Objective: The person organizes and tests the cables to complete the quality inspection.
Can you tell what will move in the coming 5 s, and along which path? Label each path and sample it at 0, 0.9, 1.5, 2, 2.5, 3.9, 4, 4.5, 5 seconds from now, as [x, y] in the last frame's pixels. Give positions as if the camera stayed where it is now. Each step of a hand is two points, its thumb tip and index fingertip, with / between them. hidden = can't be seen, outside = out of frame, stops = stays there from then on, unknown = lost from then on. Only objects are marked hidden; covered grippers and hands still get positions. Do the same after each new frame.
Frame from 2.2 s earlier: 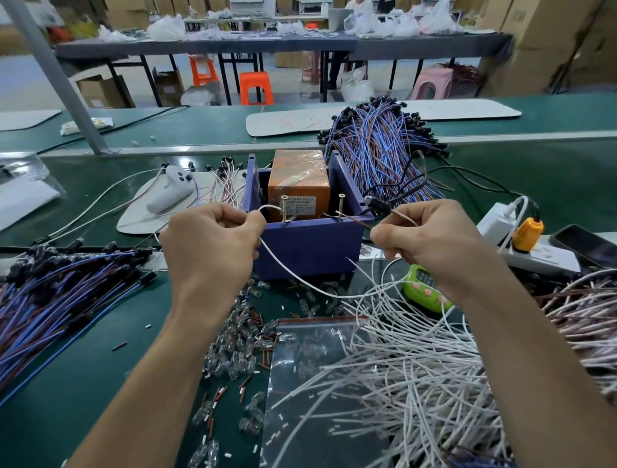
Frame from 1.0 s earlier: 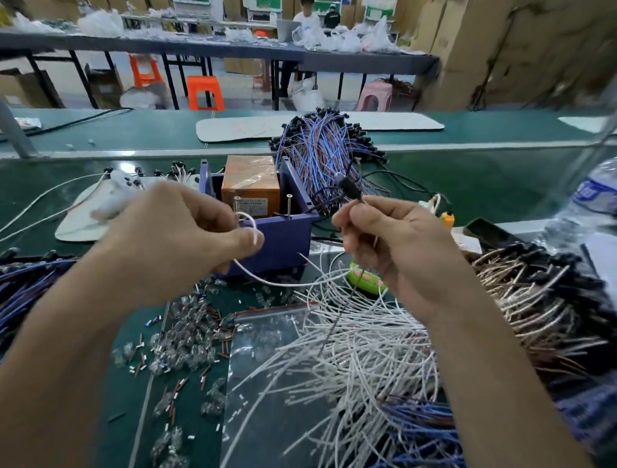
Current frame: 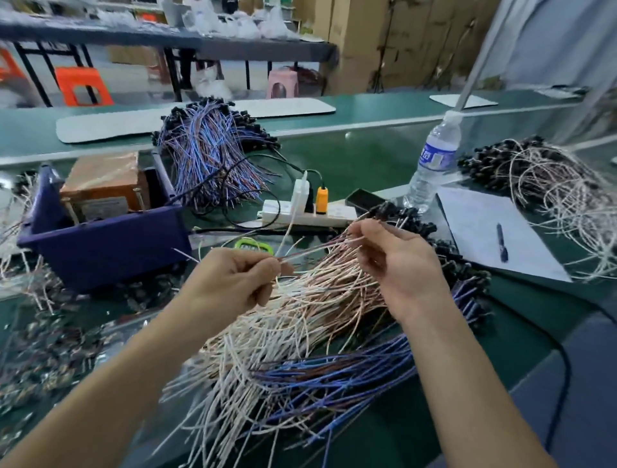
white and brown bulb cable: [310, 251] [307, 270] hidden hidden hidden hidden hidden hidden hidden
left hand: [276, 260]/[292, 268] [273, 290]/[278, 270] [1, 321]/[16, 347] outside outside outside outside outside outside
right hand: [360, 225]/[349, 233] [384, 217]/[389, 236] [0, 312]/[34, 335] outside outside outside outside outside outside

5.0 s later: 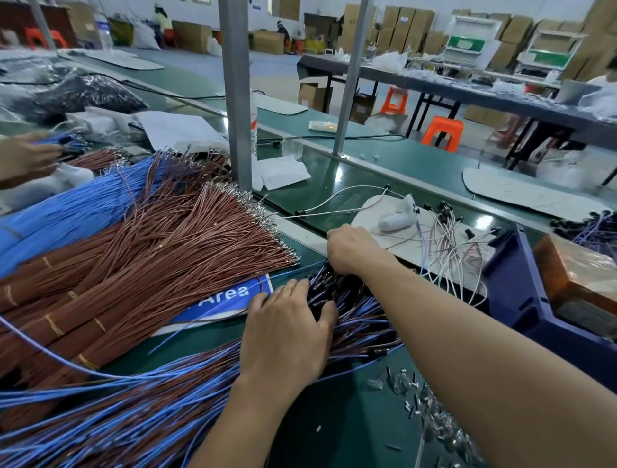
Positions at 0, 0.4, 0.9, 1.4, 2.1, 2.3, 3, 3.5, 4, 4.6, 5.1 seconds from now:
bundle of blue and brown bulb cables: [207, 376] [205, 385] [318, 350] stops
blue and brown bulb cable: hidden [322, 245] [384, 306] [492, 376] outside outside outside outside outside outside outside
left hand: [330, 297]/[311, 285] [329, 296]/[307, 281] [366, 305]/[362, 297] [407, 354]/[406, 347] outside/[590, 415] outside/[609, 422] [514, 377]/[546, 413] [545, 432]/[590, 452] [556, 437]/[575, 461] outside outside/[603, 448]
right hand: [337, 249]/[333, 245] [356, 238]/[342, 239] [470, 321]/[464, 308] outside outside outside outside outside outside outside outside

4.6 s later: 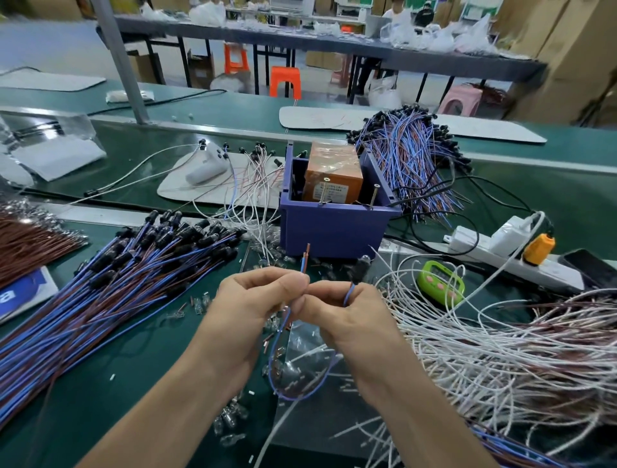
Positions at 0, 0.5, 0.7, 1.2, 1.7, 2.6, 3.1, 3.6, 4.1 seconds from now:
blue and brown bulb cable: [292, 399] [305, 445] [305, 441] [305, 428] [312, 427] [318, 408] [319, 395] [306, 365] [319, 302]
left hand: [310, 285]/[308, 291] [291, 277]/[297, 272] [304, 279]/[306, 280] [301, 280]/[303, 271] [301, 287]/[302, 283] [314, 294]/[319, 287] [289, 274]/[297, 280] [283, 276]/[295, 256] [291, 202]/[296, 214]
right hand: [286, 306]/[286, 307] [277, 345]/[289, 349] [284, 339]/[292, 346] [290, 331]/[301, 331] [289, 325]/[304, 328] [304, 299]/[305, 316] [316, 292]/[315, 305] [349, 268]/[345, 276] [373, 229]/[367, 233]

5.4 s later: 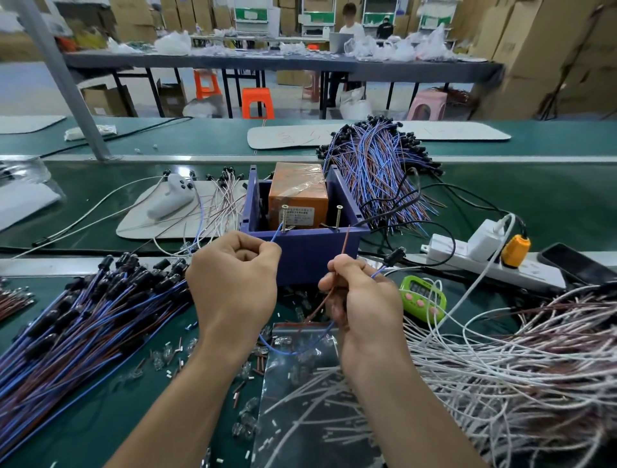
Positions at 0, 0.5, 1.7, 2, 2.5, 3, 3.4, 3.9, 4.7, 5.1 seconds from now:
blue and brown bulb cable: [289, 351] [292, 349] [514, 379] outside outside hidden hidden hidden hidden hidden
clear plastic zip bag: [308, 400] [308, 400] [308, 400] [308, 400] [308, 400] outside outside [337, 382] [276, 424] [276, 424]
left hand: [268, 246]/[273, 256] [268, 247]/[276, 256] [483, 365]/[511, 386] [612, 466]/outside outside [396, 375]/[415, 362] [323, 372]/[338, 342] [286, 320]/[293, 289] [66, 303]/[74, 297] [106, 325]/[106, 317]
right hand: [333, 260]/[330, 269] [327, 256]/[324, 269] outside outside outside [476, 424]/[483, 456] [403, 388]/[399, 391] [373, 293]/[361, 290] [168, 310]/[129, 293] [171, 301]/[135, 263]

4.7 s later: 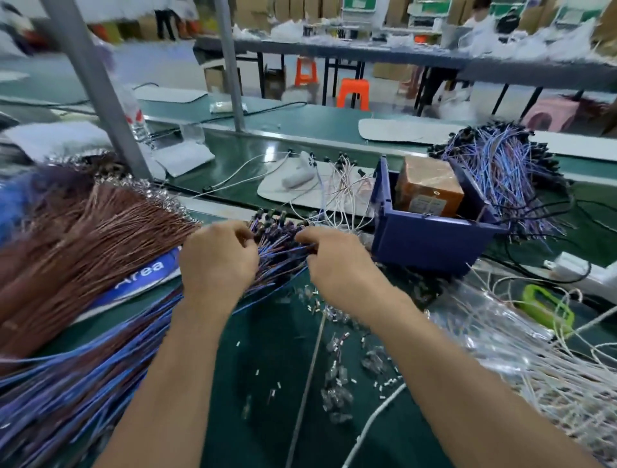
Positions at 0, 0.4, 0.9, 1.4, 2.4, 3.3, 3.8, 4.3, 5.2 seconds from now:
blue and brown bulb cable: hidden hidden [282, 248] [286, 243] [407, 298] [381, 346] [386, 399] [393, 395] [420, 398]
left hand: [249, 236]/[252, 233] [265, 260]/[266, 254] [278, 260]/[278, 245] [272, 251]/[275, 245] [338, 285]/[347, 273] [340, 269]/[354, 271] [389, 307]/[390, 319] [385, 306]/[385, 344] [367, 290]/[365, 287]
right hand: [320, 259]/[292, 238] [315, 253]/[293, 218] [332, 250]/[307, 222] [413, 201]/[388, 207] [556, 238]/[539, 225] [418, 274]/[399, 273] [367, 286]/[355, 288] [357, 300]/[348, 301] [368, 296]/[358, 317]

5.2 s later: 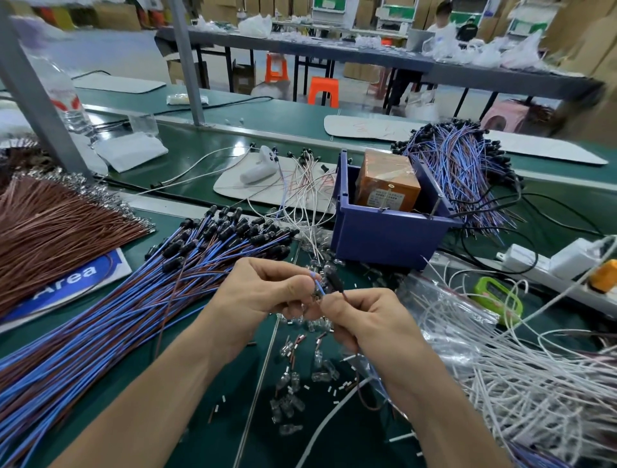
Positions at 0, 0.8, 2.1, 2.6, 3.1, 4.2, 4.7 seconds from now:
blue and brown bulb cable: [371, 400] [396, 414] [343, 399] [388, 312] [397, 303] [403, 326] [405, 326]
left hand: [318, 289]/[318, 286] [311, 284]/[313, 279] [339, 284]/[338, 274] [344, 207]/[361, 207] [363, 226]/[368, 229] [356, 215]/[356, 218] [358, 213]/[358, 220]
right hand: [319, 295]/[308, 317] [322, 303]/[322, 319] [330, 294]/[326, 290] [452, 232]/[430, 241] [441, 239]/[449, 238] [431, 245]/[442, 253] [426, 237]/[433, 250]

